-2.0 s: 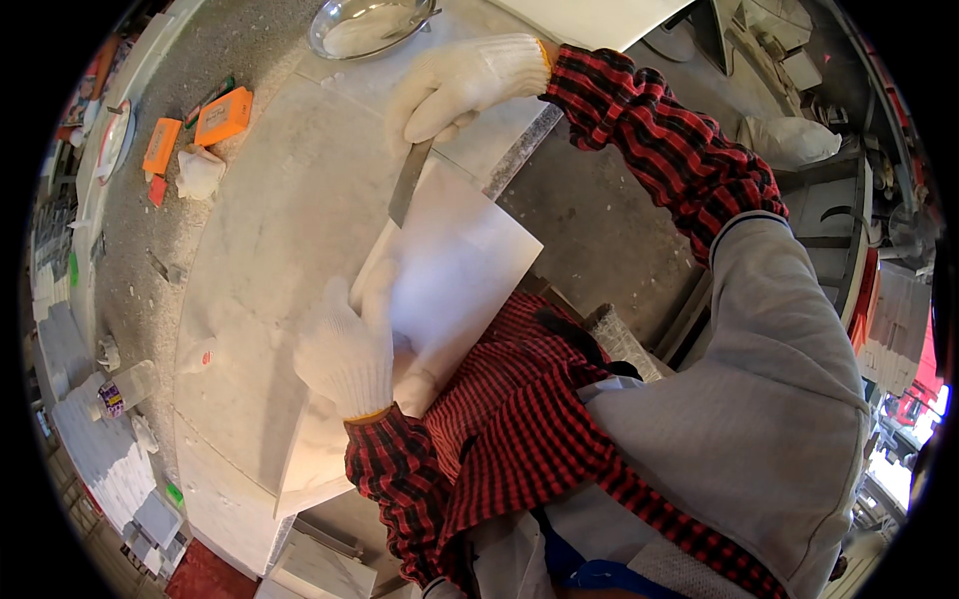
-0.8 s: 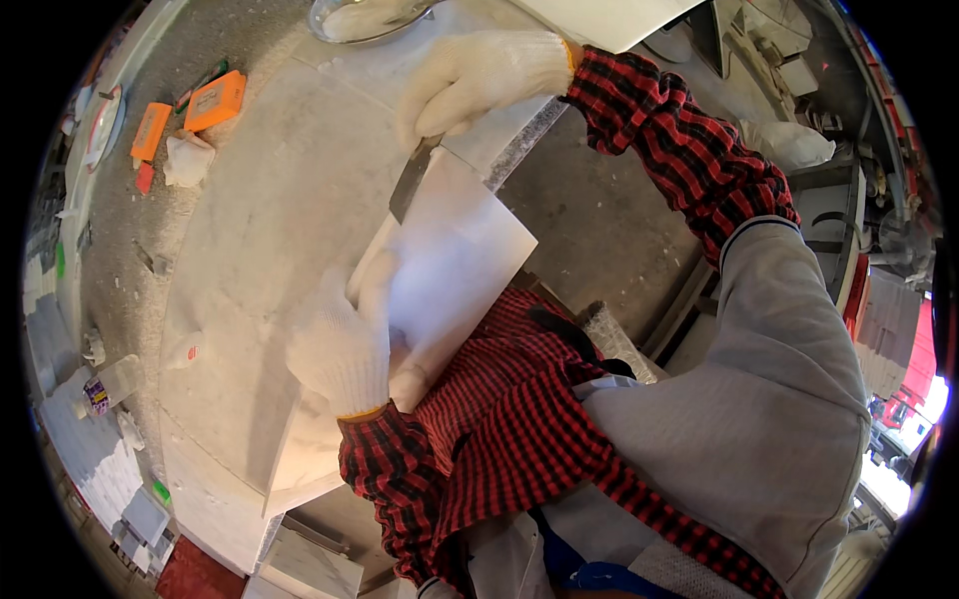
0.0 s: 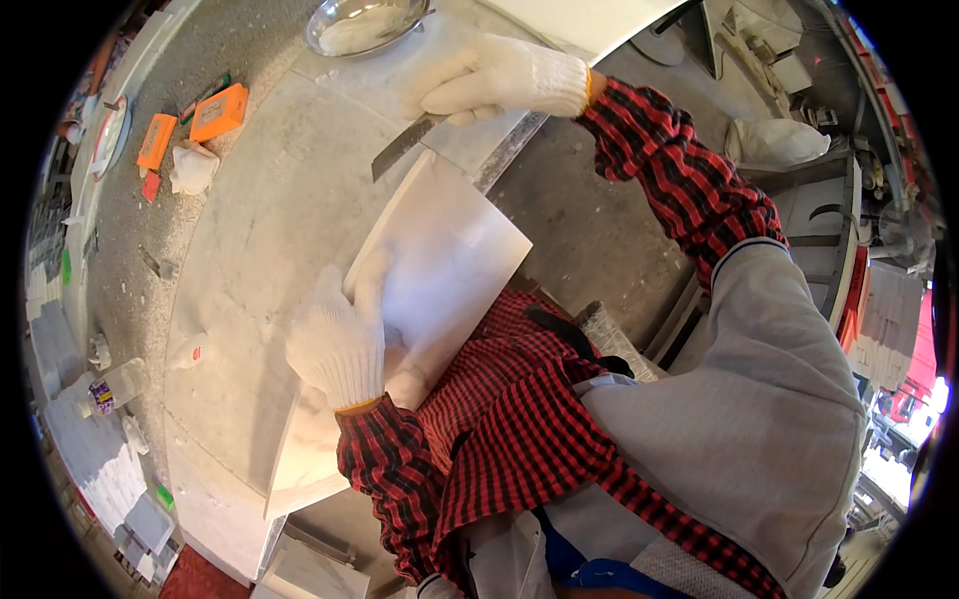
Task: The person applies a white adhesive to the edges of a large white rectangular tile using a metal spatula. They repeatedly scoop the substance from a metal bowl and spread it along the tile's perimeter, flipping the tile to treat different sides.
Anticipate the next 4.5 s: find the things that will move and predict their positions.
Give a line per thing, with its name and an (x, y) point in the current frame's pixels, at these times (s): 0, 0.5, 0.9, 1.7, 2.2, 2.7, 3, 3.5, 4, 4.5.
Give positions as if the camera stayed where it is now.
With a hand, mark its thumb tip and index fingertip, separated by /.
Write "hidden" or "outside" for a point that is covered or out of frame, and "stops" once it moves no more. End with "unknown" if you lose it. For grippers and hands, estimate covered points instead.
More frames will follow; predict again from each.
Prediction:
large white marble tile: (399, 329) (399, 337) (398, 332) (400, 322) (398, 325) (396, 325) (395, 326) (395, 328) (392, 334) (388, 346)
flat metal blade: (405, 144) (465, 142) (460, 146) (437, 109) (403, 170) (400, 171) (398, 170) (401, 169) (394, 158) (498, 85)
left hand: (381, 257)/(347, 304) (387, 246)/(349, 290) (391, 237)/(350, 284) (391, 236)/(353, 275) (382, 246)/(346, 282) (375, 248)/(344, 293) (379, 247)/(345, 290) (377, 251)/(346, 292) (385, 245)/(348, 291) (385, 239)/(349, 281)
right hand: (429, 106)/(416, 115) (496, 172)/(477, 155) (476, 188)/(470, 155) (479, 93)/(461, 100) (419, 136)/(405, 151) (421, 133)/(406, 145) (423, 132)/(412, 145) (421, 128)/(410, 144) (415, 117)/(403, 132) (513, 87)/(508, 72)

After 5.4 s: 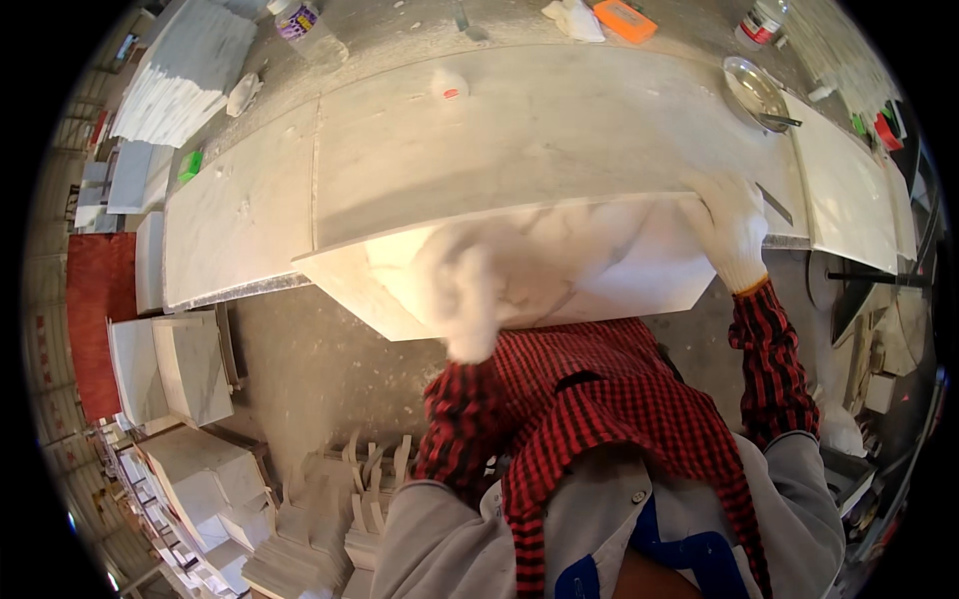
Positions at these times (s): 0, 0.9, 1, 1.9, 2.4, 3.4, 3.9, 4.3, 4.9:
large white marble tile: (524, 270) (516, 252) (513, 246) (486, 252) (490, 243) (495, 254) (509, 248) (503, 231) (526, 218)
small white glue bottle: (450, 85) (450, 85) (450, 85) (450, 85) (539, 13) (676, 24) stops
left hand: (475, 252)/(459, 234) (359, 335)/(374, 324) (342, 337)/(359, 324) (324, 335)/(329, 328) (320, 331)/(323, 321) (316, 334)/(320, 326) (315, 334)/(296, 325) (269, 284)/(269, 273) (332, 151)/(321, 136)
right hand: (687, 199)/(692, 182) (688, 167)/(697, 168) (678, 151)/(687, 155) (479, 106)/(475, 77) (529, 29)/(536, 29) (666, 20)/(678, 26) (683, 288)/(677, 284) (639, 301)/(634, 290) (629, 307)/(617, 300)

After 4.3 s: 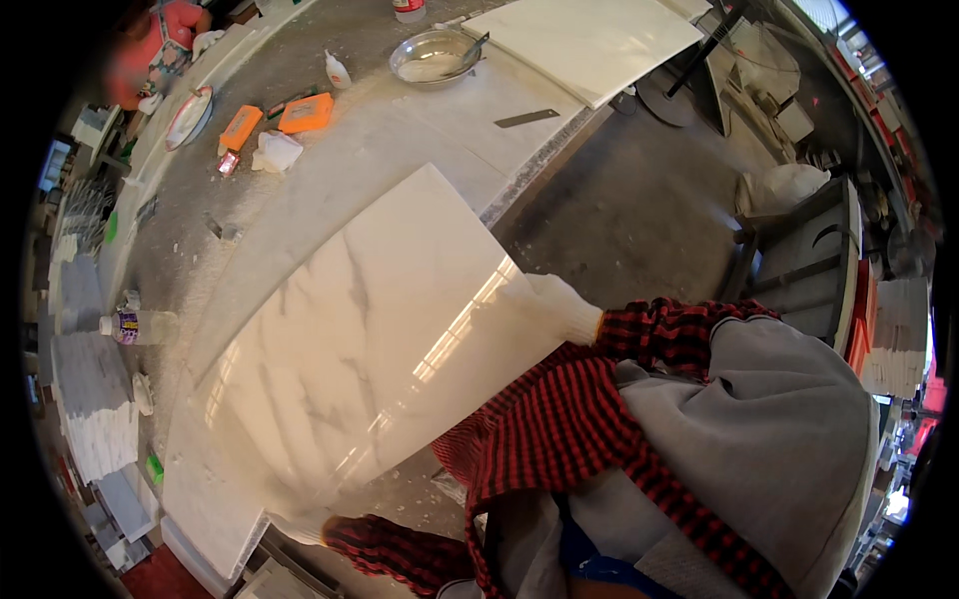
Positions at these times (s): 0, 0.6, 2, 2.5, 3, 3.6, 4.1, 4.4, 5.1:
large white marble tile: (367, 347) (368, 327) (357, 317) (358, 282) (361, 253) (362, 218) (329, 203) (336, 206) (335, 185)
flat metal blade: hidden hidden (472, 68) (472, 68) (472, 68) (472, 68) (467, 44) (340, 41) (307, 115)
left hand: (268, 510)/(264, 502) (221, 393)/(209, 386) (225, 352)/(215, 360) (253, 372)/(258, 401) (277, 271)/(266, 263) (303, 138)/(300, 109) (298, 121)/(308, 91) (315, 125)/(305, 96) (242, 117)/(267, 119)
right hand: (499, 302)/(493, 295) (490, 317)/(485, 317) (478, 260)/(491, 276) (460, 179)/(478, 188) (456, 171)/(464, 155) (490, 72)/(494, 53) (490, 42)/(492, 44) (366, 13)/(370, 33) (296, 91)/(302, 112)

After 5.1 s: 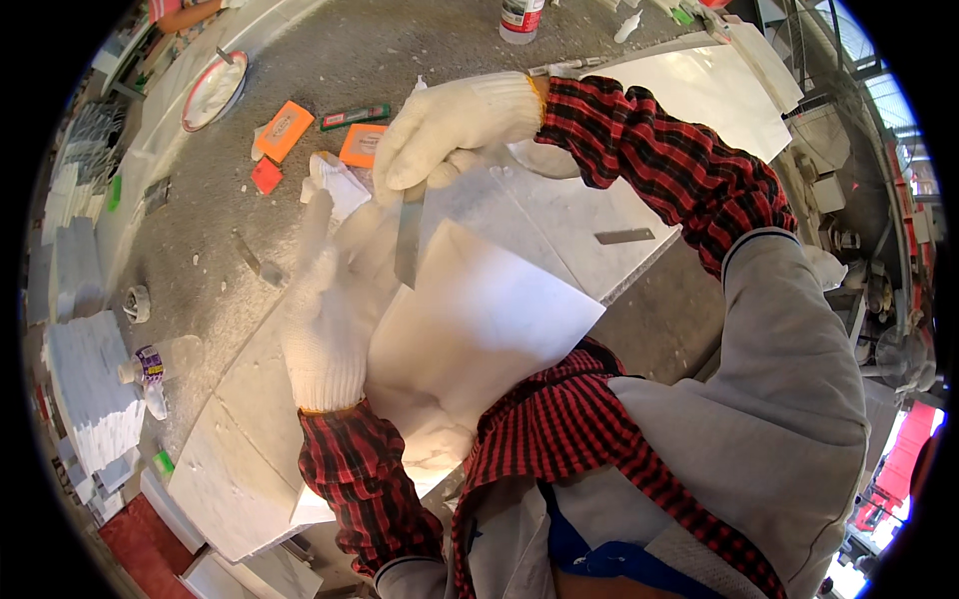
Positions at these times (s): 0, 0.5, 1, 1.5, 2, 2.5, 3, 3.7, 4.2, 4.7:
large white marble tile: (457, 367) (456, 367) (458, 378) (462, 387) (463, 396) (467, 395) (463, 392) (457, 395) stops
flat metal blade: (409, 237) (465, 226) (534, 149) (586, 153) (571, 163) (576, 151) (529, 192) (522, 216) (527, 224) (527, 235)
left hand: (325, 255)/(336, 197) (318, 242)/(338, 200) (404, 286)/(396, 202) (410, 281)/(405, 185) (417, 291)/(411, 196) (424, 306)/(393, 189) (418, 297)/(406, 195) (420, 293)/(403, 196) (426, 294)/(411, 194) (432, 298)/(415, 197)
right hand: (392, 189)/(391, 207) (437, 179)/(440, 193) (584, 146)/(548, 145) (615, 161)/(600, 155) (587, 170)/(577, 153) (615, 158)/(592, 150) (592, 175)/(558, 169) (580, 192)/(553, 188) (586, 200)/(554, 192) (594, 218)/(557, 203)

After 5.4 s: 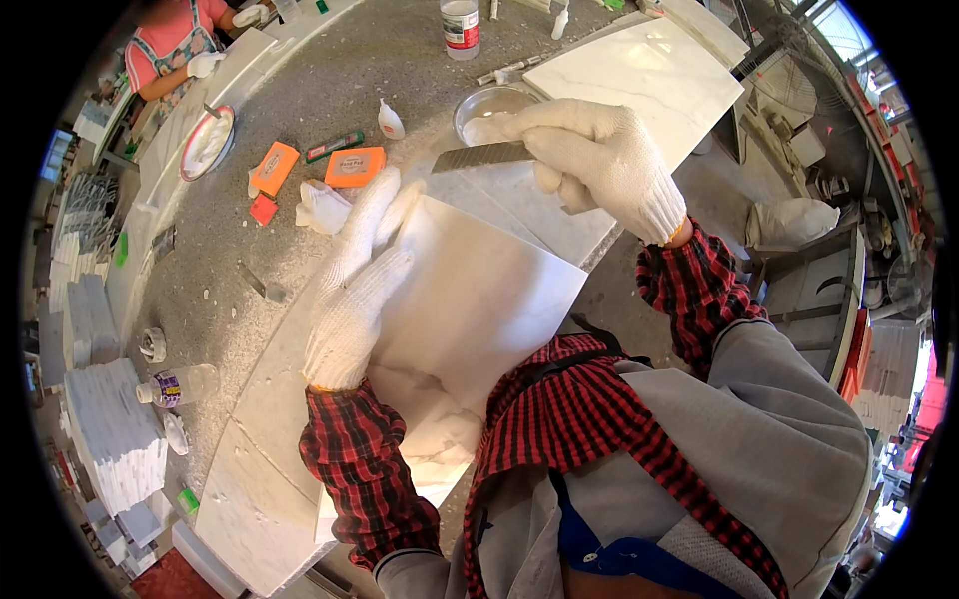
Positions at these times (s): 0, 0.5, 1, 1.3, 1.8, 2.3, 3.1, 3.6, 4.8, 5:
large white marble tile: (445, 352) (445, 353) (447, 352) (452, 347) (453, 349) (451, 349) (443, 354) (443, 355) (412, 354) (417, 345)
flat metal blade: (479, 156) (469, 174) (538, 138) (524, 149) (521, 146) (494, 147) (470, 172) (509, 137) hidden hidden
left hand: (404, 255)/(386, 183) (405, 257)/(388, 181) (411, 258)/(392, 184) (403, 258)/(386, 187) (404, 256)/(388, 186) (400, 260)/(386, 189) (407, 256)/(389, 183) (410, 264)/(392, 181) (416, 265)/(404, 192) (422, 251)/(411, 181)
right hand: (540, 138)/(514, 139) (526, 144)/(503, 151) (561, 130)/(550, 129) (548, 143)/(538, 142) (545, 145)/(533, 136) (547, 130)/(523, 131) (519, 154)/(497, 155) (556, 129)/(534, 125) (388, 122)/(408, 107) (399, 118)/(405, 111)

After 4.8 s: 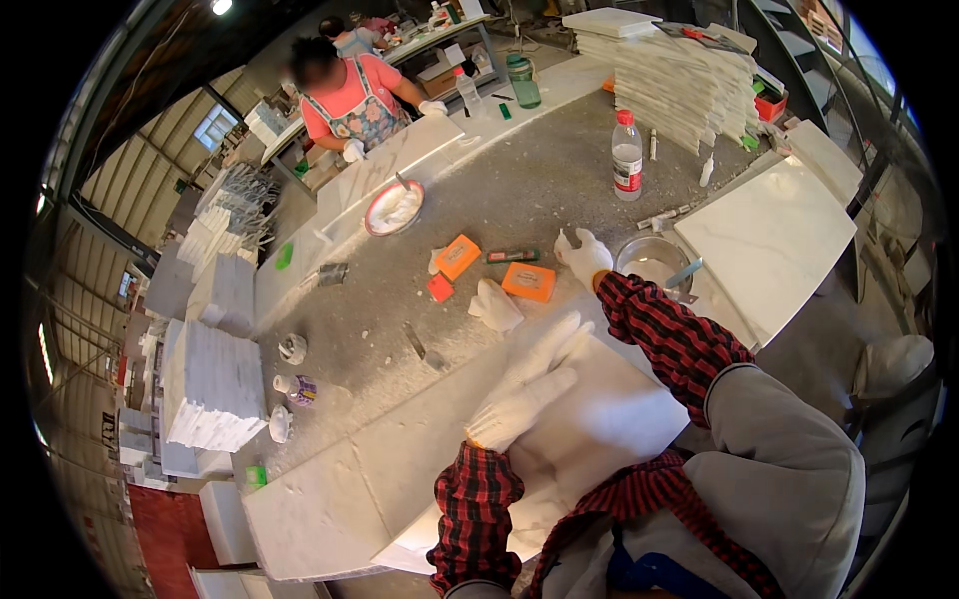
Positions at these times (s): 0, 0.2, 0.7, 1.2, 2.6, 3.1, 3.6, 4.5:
large white marble tile: (547, 442) (554, 436) (578, 447) (572, 447) (570, 447) (570, 447) (570, 447) (566, 439)
small white glue bottle: (565, 249) (572, 243) (649, 291) (652, 321) (638, 320) (638, 319) (637, 316) (552, 245)
right hand: (558, 245)/(575, 234) (568, 244)/(572, 238) (655, 289)/(637, 280) (654, 294)/(638, 296) (648, 302)/(636, 294) (653, 309)/(631, 292) (652, 300)/(633, 287) (548, 248)/(559, 246)

